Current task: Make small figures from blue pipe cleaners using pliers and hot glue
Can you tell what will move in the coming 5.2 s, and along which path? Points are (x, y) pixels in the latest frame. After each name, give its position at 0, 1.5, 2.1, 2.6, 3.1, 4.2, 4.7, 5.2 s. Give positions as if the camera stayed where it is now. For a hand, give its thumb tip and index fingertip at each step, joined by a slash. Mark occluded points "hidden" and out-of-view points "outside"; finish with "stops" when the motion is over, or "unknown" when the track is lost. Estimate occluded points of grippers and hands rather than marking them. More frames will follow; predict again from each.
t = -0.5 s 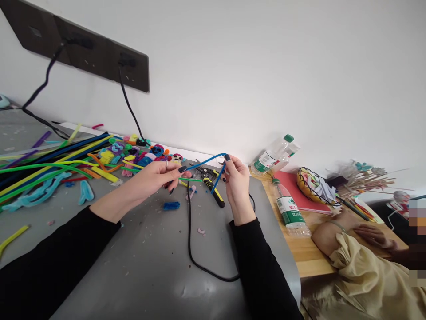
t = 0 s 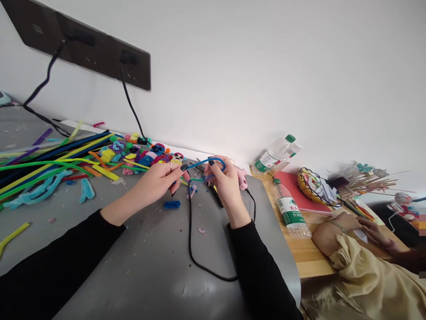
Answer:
long blue pipe cleaner: (210, 160) (211, 167) (214, 176) (214, 175) (214, 164) (212, 144) (214, 149) (210, 142)
left hand: (186, 168)/(178, 187) (191, 179)/(192, 182) (207, 198)/(195, 203) (209, 202)/(196, 210) (201, 187)/(187, 196) (193, 179)/(183, 189) (195, 181)/(183, 192) (192, 176)/(181, 186)
right hand: (210, 160)/(211, 161) (219, 155)/(220, 174) (225, 156)/(228, 174) (225, 159)/(227, 175) (229, 152)/(223, 170) (232, 150)/(212, 159) (233, 152)/(216, 156) (234, 155)/(227, 151)

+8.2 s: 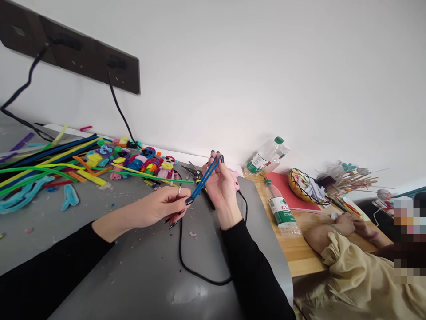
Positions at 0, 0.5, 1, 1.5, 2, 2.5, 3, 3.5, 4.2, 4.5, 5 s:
long blue pipe cleaner: (206, 178) (206, 180) (190, 202) (184, 204) (176, 208) (178, 208) (179, 207) (167, 204) (173, 204) (170, 204) (164, 203)
left hand: (197, 200)/(177, 211) (198, 199)/(186, 215) (165, 170)/(177, 165) (171, 173)/(180, 171) (171, 172)/(176, 172) (166, 166)/(173, 164) (173, 171)/(177, 168) (170, 171)/(175, 169) stops
right hand: (218, 157)/(218, 156) (219, 157)/(220, 155) (189, 170)/(186, 173) (184, 173)/(182, 176) (180, 172)/(178, 176) (183, 171)/(179, 174) (185, 170)/(181, 171) (176, 173)/(174, 177) (184, 170)/(179, 170) (182, 171)/(179, 169) (176, 174)/(173, 175)

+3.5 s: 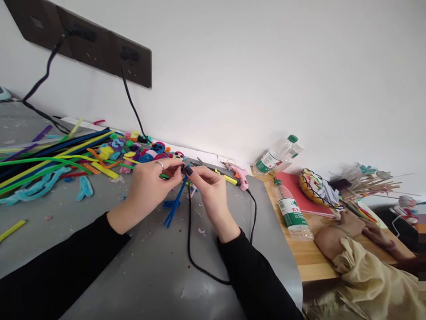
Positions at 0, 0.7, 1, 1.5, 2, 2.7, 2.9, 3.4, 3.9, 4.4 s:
long blue pipe cleaner: (177, 200) (183, 201) (180, 200) (175, 200) (172, 197) (177, 195) (176, 196) (173, 191) (176, 192) (188, 188)
right hand: (188, 169)/(185, 173) (195, 166)/(190, 166) (193, 167)/(190, 166) (187, 170)/(184, 171) (187, 170)/(184, 169) (192, 167)/(188, 166) (192, 168)/(188, 166) (184, 172)/(183, 171) (189, 169)/(187, 167) (197, 166)/(198, 163)

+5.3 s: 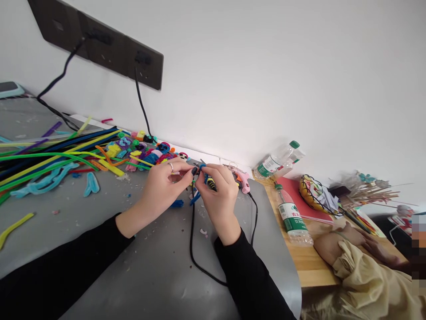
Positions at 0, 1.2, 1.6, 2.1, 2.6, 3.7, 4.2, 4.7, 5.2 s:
long blue pipe cleaner: (199, 184) (198, 190) (197, 199) (204, 190) (206, 176) (214, 177) (212, 166) (217, 172) (217, 176)
left hand: (193, 172)/(196, 172) (192, 167)/(193, 161) (191, 166)/(193, 172) (189, 163)/(186, 159) (209, 192)/(203, 203) (210, 188)/(199, 202) (207, 181)/(194, 196) (209, 186)/(199, 201) (210, 190)/(201, 204)
right hand: (205, 171)/(197, 172) (207, 165)/(202, 163) (198, 170)/(190, 172) (209, 165)/(202, 163) (213, 163)/(207, 159) (223, 162)/(228, 163) (234, 157)/(218, 155) (230, 157)/(223, 157) (228, 158)/(227, 163)

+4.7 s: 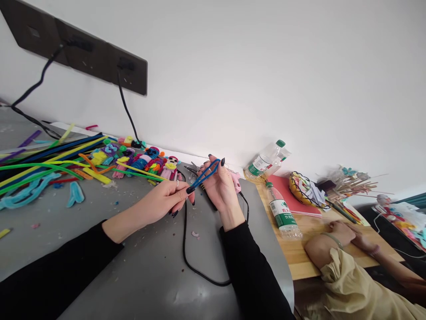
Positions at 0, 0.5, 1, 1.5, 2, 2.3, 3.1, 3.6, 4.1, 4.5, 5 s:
long blue pipe cleaner: (206, 174) (206, 178) (205, 179) (206, 178) (206, 181) (206, 181) (206, 177) (208, 180) (199, 169) (177, 164) (174, 167)
left hand: (197, 188)/(189, 203) (199, 192)/(191, 207) (200, 192)/(192, 207) (199, 191)/(192, 205) (199, 190)/(193, 206) (199, 192)/(194, 207) (198, 190)/(191, 205) (197, 189)/(182, 206) (187, 172)/(173, 192) (181, 167)/(178, 163) (176, 164)/(174, 166)
right hand: (217, 158)/(211, 159) (215, 160)/(215, 164) (216, 162)/(219, 166) (215, 162)/(219, 163) (217, 165)/(221, 167) (218, 162)/(222, 167) (220, 160)/(221, 162) (221, 161)/(226, 167) (220, 159)/(219, 162) (207, 164)/(207, 167) (188, 174)/(189, 169)

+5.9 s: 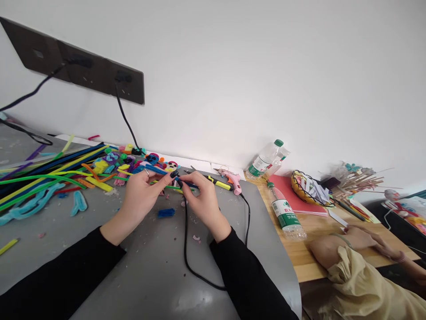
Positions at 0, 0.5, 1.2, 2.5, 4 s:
long blue pipe cleaner: (164, 173) (166, 173) (169, 177) (173, 176) (189, 178)
left hand: (177, 173)/(170, 179) (175, 176)/(172, 180) (175, 178)/(173, 184) (176, 172)/(172, 178) (186, 187)/(186, 193)
right hand: (184, 183)/(175, 183) (184, 183)/(179, 185) (184, 184)/(181, 187) (181, 185)/(182, 179) (190, 175)/(194, 176)

